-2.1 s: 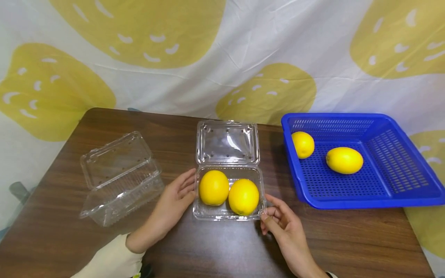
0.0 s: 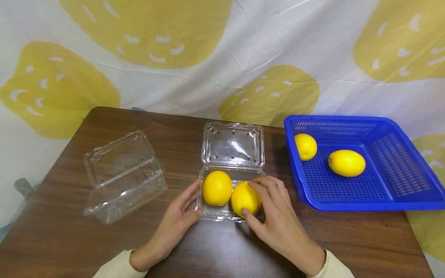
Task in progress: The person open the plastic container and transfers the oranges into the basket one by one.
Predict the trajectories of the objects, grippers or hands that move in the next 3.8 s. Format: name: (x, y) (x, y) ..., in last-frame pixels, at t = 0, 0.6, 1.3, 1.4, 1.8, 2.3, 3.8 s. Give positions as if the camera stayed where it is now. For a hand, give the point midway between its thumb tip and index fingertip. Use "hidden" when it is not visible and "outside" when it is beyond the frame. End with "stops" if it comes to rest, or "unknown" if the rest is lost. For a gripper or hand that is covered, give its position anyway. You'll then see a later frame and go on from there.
yellow-orange citrus fruit: (217, 188) (217, 188) (217, 188) (217, 187) (222, 178) (250, 177) (320, 160)
right hand: (248, 195) (229, 188) (218, 186) (218, 186) (224, 178) (252, 178) (318, 161)

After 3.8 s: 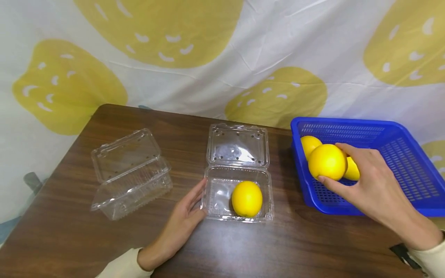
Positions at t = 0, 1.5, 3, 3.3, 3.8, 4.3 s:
yellow-orange citrus fruit: (327, 163) (325, 177) (324, 184) stops
right hand: (325, 163) (319, 176) (292, 165) (279, 174) (269, 182) (258, 188)

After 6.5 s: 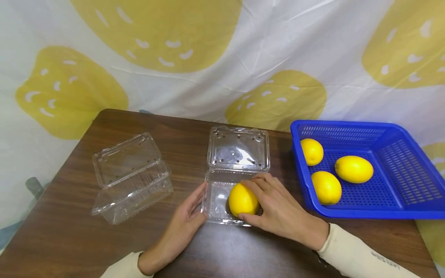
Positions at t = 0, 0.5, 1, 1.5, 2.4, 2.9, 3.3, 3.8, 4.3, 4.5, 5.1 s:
yellow-orange citrus fruit: (244, 200) (247, 197) (256, 194) (271, 177) (300, 150) (313, 140) (324, 136) (338, 132) (347, 131) (350, 132) (360, 134)
right hand: (243, 196) (246, 194) (254, 190) (269, 174) (297, 147) (311, 139) (321, 133) (333, 129) (341, 127) (344, 128) (352, 130)

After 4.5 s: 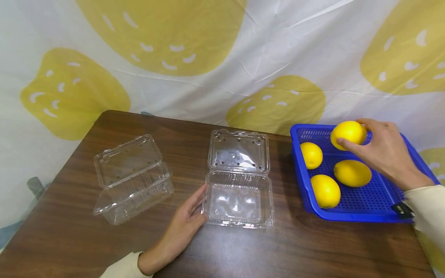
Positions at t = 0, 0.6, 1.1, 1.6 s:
yellow-orange citrus fruit: (348, 136) (358, 138) (357, 149) (356, 165)
right hand: (343, 132) (351, 135) (352, 143) (347, 141)

